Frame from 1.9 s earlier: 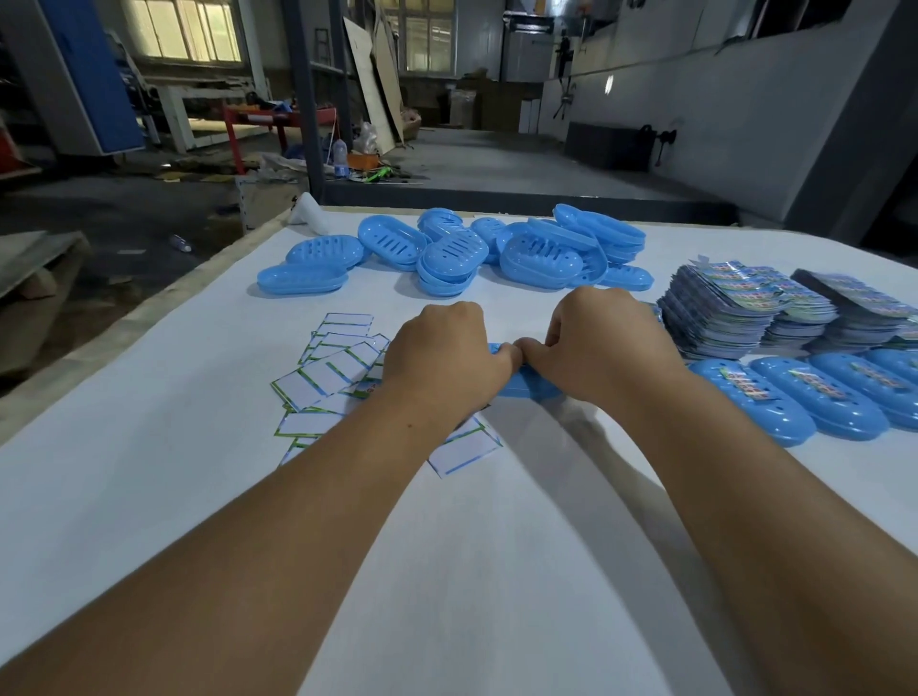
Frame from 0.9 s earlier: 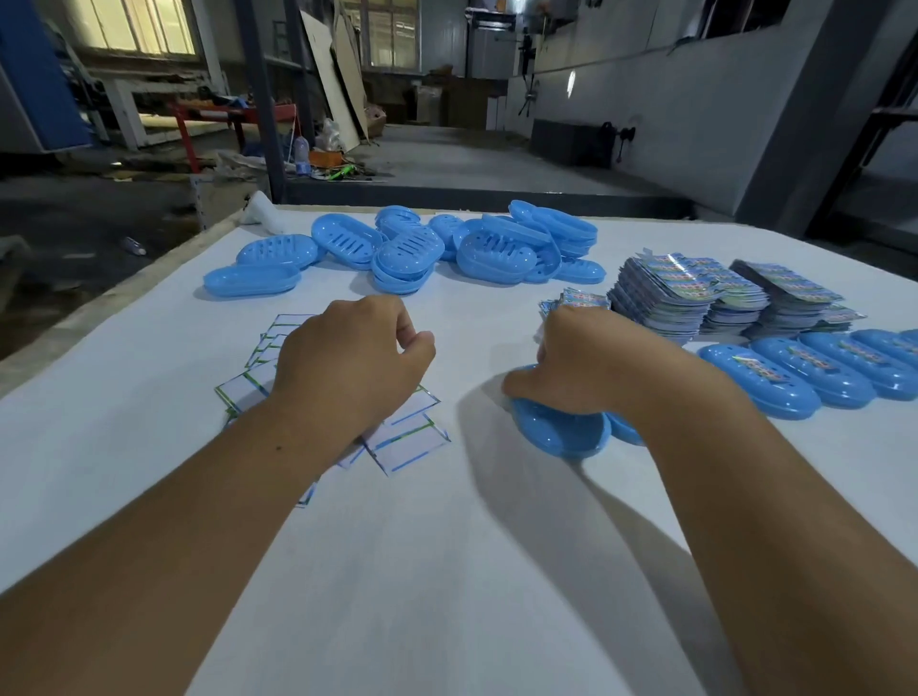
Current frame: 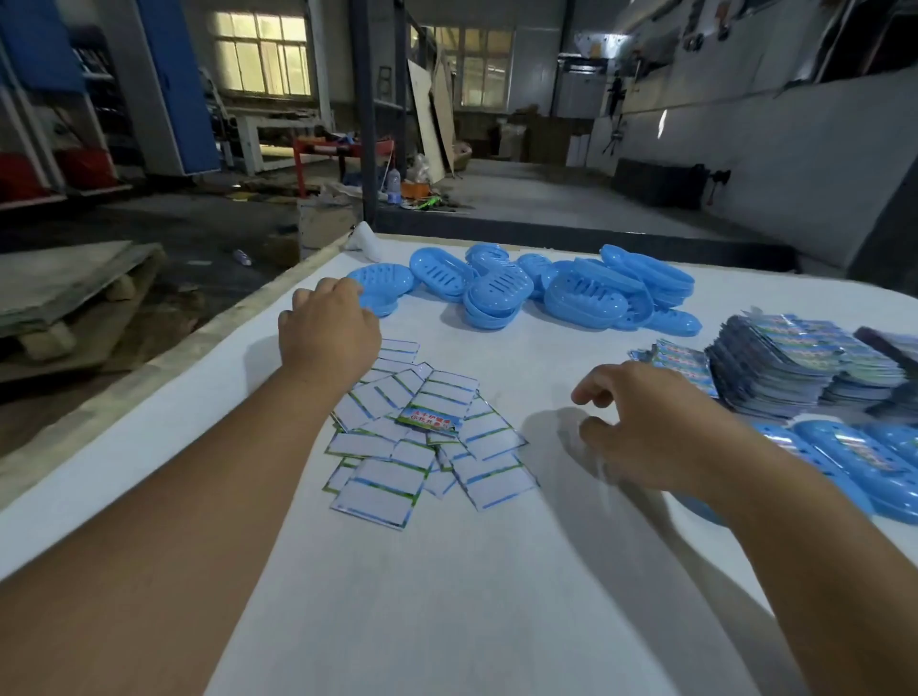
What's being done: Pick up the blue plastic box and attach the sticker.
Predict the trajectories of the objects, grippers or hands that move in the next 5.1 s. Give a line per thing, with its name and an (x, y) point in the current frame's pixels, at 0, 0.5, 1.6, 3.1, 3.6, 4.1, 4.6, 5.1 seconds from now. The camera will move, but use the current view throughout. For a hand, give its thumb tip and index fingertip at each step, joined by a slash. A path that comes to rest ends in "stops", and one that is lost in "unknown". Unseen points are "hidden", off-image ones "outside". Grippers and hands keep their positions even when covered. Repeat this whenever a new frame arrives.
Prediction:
blue plastic soap box: (366, 303) (353, 303) (536, 375) (548, 418) stops
nearly empty sticker sheet: (439, 402) (439, 402) hidden (540, 321) (545, 322) (548, 321) (546, 318) (536, 320)
small colourful sticker: (429, 420) (429, 420) hidden (530, 361) (540, 363) (542, 364) (537, 363) hidden
left hand: (360, 303)/(355, 283) (338, 325)/(332, 300) (500, 315)/(506, 353) (500, 324)/(466, 315) (509, 348)/(477, 324) (512, 352)/(483, 325) (526, 359)/(491, 330) (526, 362)/(499, 340)
right hand: (582, 409)/(571, 385) (568, 411)/(563, 387) (530, 430)/(527, 325) (557, 350)/(577, 338) (565, 345)/(581, 339) (564, 345)/(581, 342) (540, 351)/(541, 372) (545, 369)/(537, 388)

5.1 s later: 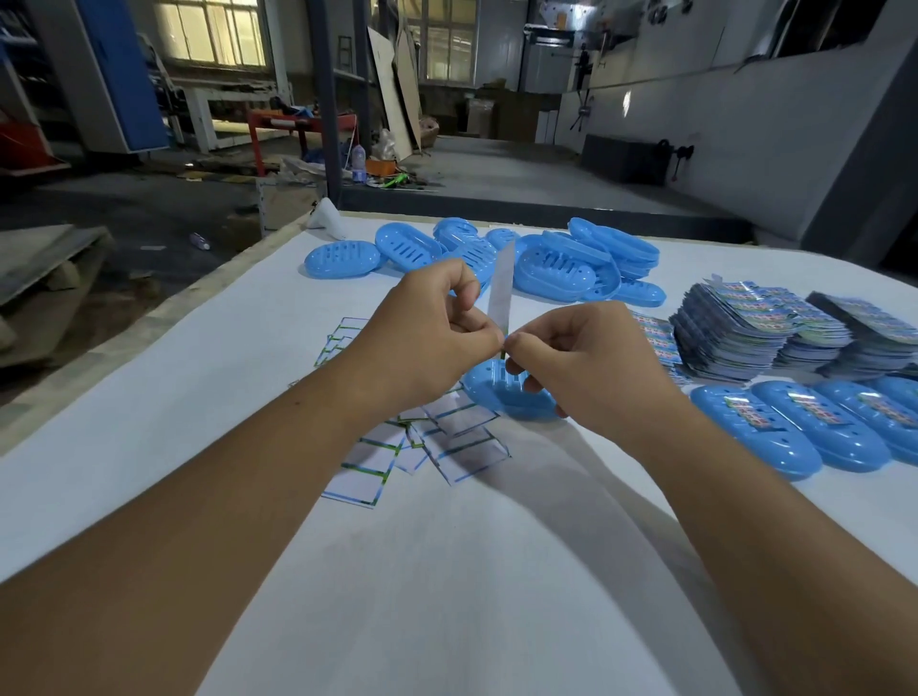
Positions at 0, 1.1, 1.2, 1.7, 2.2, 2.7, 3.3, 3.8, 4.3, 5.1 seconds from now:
nearly empty sticker sheet: (502, 291) (501, 293) (507, 295) (491, 297) (459, 303) (404, 377) hidden hidden hidden hidden
small colourful sticker: hidden hidden hidden (515, 340) (536, 345) (530, 345) (511, 347) (515, 341) (510, 331) (522, 334)
left hand: (493, 334)/(464, 313) (491, 332)/(466, 311) (490, 333)/(465, 310) (452, 324)/(437, 311) (430, 320)/(412, 311) (385, 366)/(363, 357) (513, 323)/(504, 341) (514, 327)/(511, 353) (511, 316)/(501, 330) (504, 319)/(499, 338)
right hand: (512, 340)/(505, 360) (512, 337)/(508, 362) (514, 337)/(511, 361) (537, 338)/(532, 363) (551, 338)/(544, 370) (549, 335)/(543, 368) (523, 340)/(519, 356) (521, 334)/(523, 353) (510, 323)/(515, 346) (539, 333)/(553, 365)

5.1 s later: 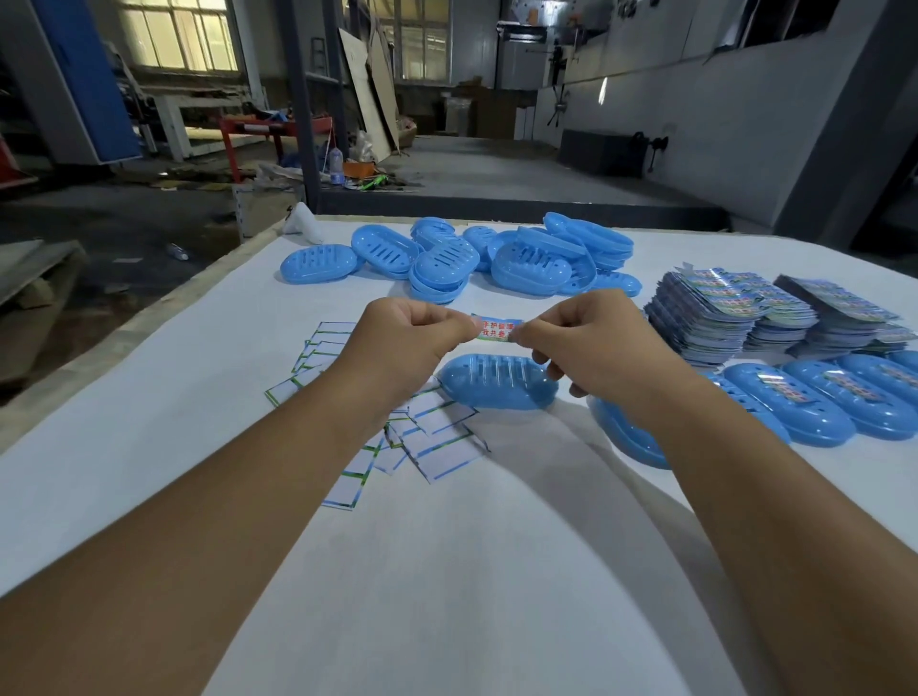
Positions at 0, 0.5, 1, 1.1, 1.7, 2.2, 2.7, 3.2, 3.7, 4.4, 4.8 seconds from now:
blue plastic soap box: (498, 382) (502, 385) (502, 386) (503, 386) (504, 389) (502, 382) (496, 380) (572, 430) (626, 444) (658, 444) (658, 444)
small colourful sticker: (496, 329) (496, 365) (501, 366) (503, 366) (502, 366) (502, 366) (499, 363) hidden hidden hidden hidden
left hand: (478, 315)/(474, 334) (488, 355)/(481, 368) (484, 360)/(475, 376) (484, 358)/(472, 379) (493, 347)/(462, 350) (457, 305)/(441, 315) (460, 319)/(445, 318) (460, 324)/(444, 323) (499, 381)/(473, 364) (498, 452)/(513, 403) (445, 320)/(421, 326)
right hand: (513, 328)/(528, 358) (504, 355)/(532, 384) (510, 362)/(534, 384) (512, 362)/(537, 386) (508, 347)/(552, 358) (536, 331)/(541, 335) (482, 363)/(492, 338) (526, 387)/(558, 387) (564, 388)/(570, 367) (603, 388)/(568, 361) (574, 372)/(547, 343)

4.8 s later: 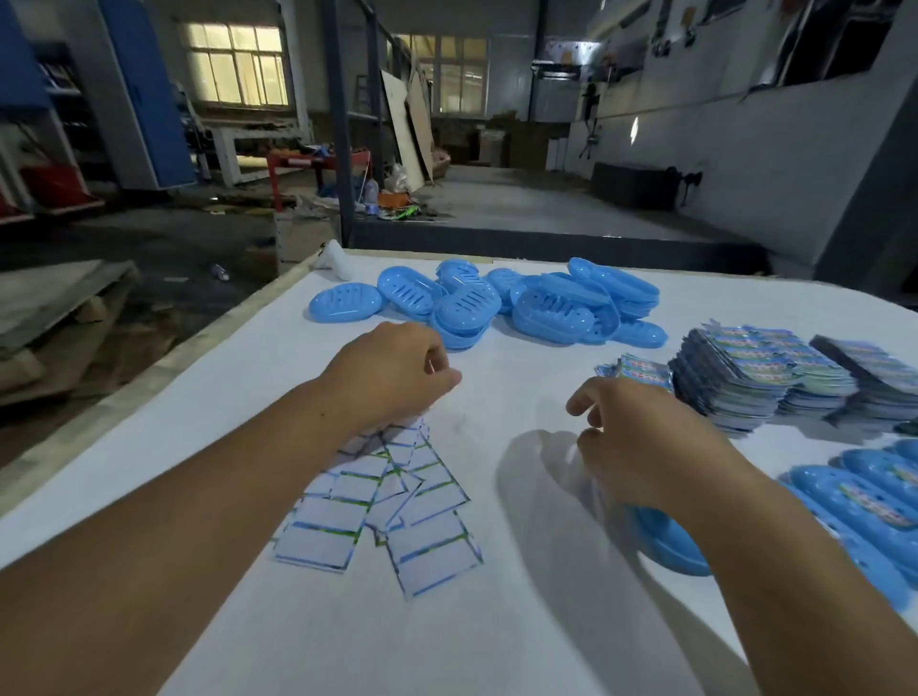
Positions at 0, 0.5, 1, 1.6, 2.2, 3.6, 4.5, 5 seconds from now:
blue plastic soap box: (468, 306) (476, 299) (479, 312) (520, 413) (510, 468) stops
colourful sticker sheet: (641, 373) (641, 373) (641, 373) (628, 378) (629, 384) (528, 425) (541, 335) (528, 344)
left hand: (461, 372)/(437, 377) (486, 317)/(457, 289) (492, 329)/(470, 311) (551, 449)/(528, 375) (545, 510)/(529, 422) (502, 371)/(497, 370) (497, 370)/(501, 391) (505, 373)/(510, 397)
right hand: (590, 435)/(563, 401) (582, 414)/(574, 383) (571, 412)/(567, 389) (647, 416)/(633, 392) (670, 403)/(661, 409) (513, 371)/(546, 364) (551, 337)/(554, 333) (539, 340)/(537, 341)

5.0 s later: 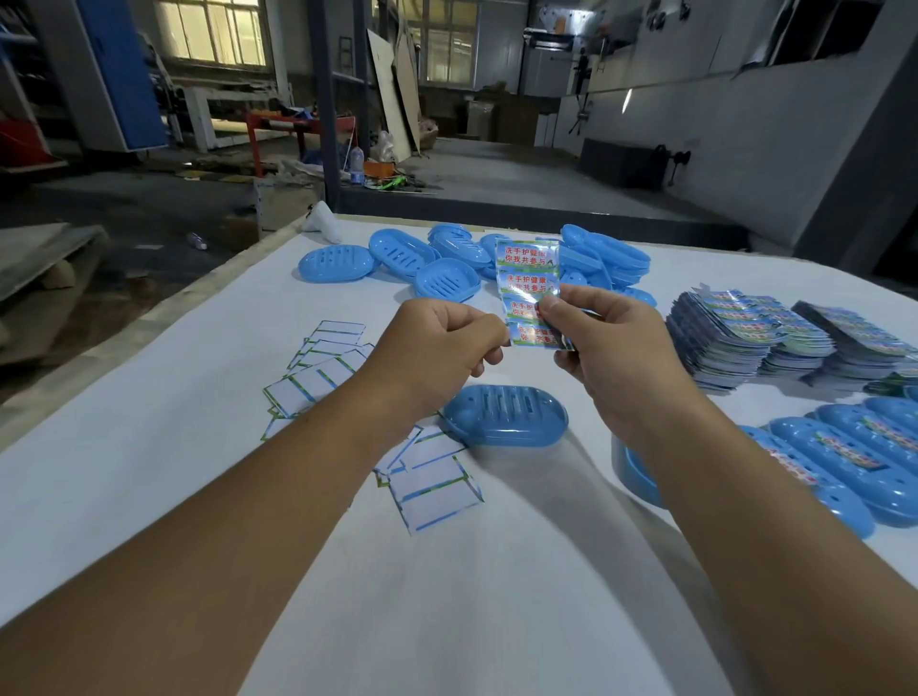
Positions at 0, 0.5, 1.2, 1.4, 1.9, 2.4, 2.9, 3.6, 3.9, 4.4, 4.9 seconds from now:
colourful sticker sheet: (531, 293) (500, 282) (489, 291) (493, 290) (493, 300) (467, 305) (410, 361) (382, 363) (382, 363) hidden hidden
small colourful sticker: (534, 334) (511, 320) (517, 325) (519, 327) (523, 331) (532, 332) (532, 334) (511, 342) (513, 346) (511, 331) (508, 367)
left hand: (506, 323)/(511, 346) (489, 312)/(496, 332) (499, 335)/(507, 346) (501, 335)/(504, 346) (475, 328)/(470, 346) (438, 317)/(422, 349) (400, 333)/(360, 339) (516, 344)/(512, 361) (510, 337)/(514, 344) (500, 309)/(496, 325) (499, 359)/(479, 373)
right hand: (539, 294)/(537, 294) (513, 318)/(521, 331) (517, 343)/(522, 369) (523, 340)/(516, 367) (535, 329)/(527, 353) (554, 331)/(549, 352) (555, 329)/(547, 348) (527, 341)/(535, 366) (520, 341)/(528, 365) (510, 325)/(521, 362) (516, 353)/(538, 389)

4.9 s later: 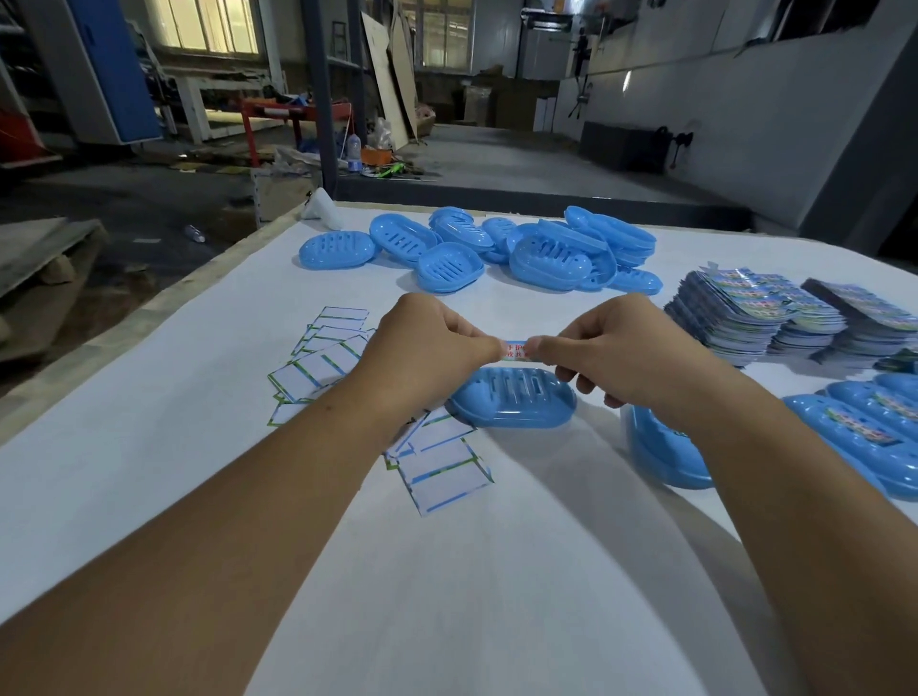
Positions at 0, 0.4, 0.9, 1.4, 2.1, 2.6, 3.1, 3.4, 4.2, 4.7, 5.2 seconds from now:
blue plastic soap box: (512, 397) (513, 400) (513, 402) (516, 406) (516, 398) (532, 415) (596, 458) (627, 453) (665, 467) stops
small colourful sticker: (515, 349) (512, 380) (511, 383) (513, 383) (515, 384) (529, 396) (598, 444) hidden hidden hidden hidden
left hand: (506, 340)/(486, 355) (502, 373)/(476, 382) (504, 373)/(472, 380) (511, 365)/(470, 379) (490, 339)/(460, 349) (481, 320)/(456, 328) (490, 335)/(463, 345) (492, 338)/(466, 350) (480, 341)/(454, 355) (403, 308)/(411, 307) (406, 278)/(436, 244)
right hand: (522, 334)/(546, 369) (516, 363)/(551, 392) (520, 373)/(554, 396) (514, 355)/(555, 351) (531, 336)/(570, 361) (492, 405)/(493, 354) (540, 418)/(602, 414) (573, 410)/(598, 393) (562, 387)/(553, 363) (534, 354)/(525, 345) (527, 348)/(522, 336)

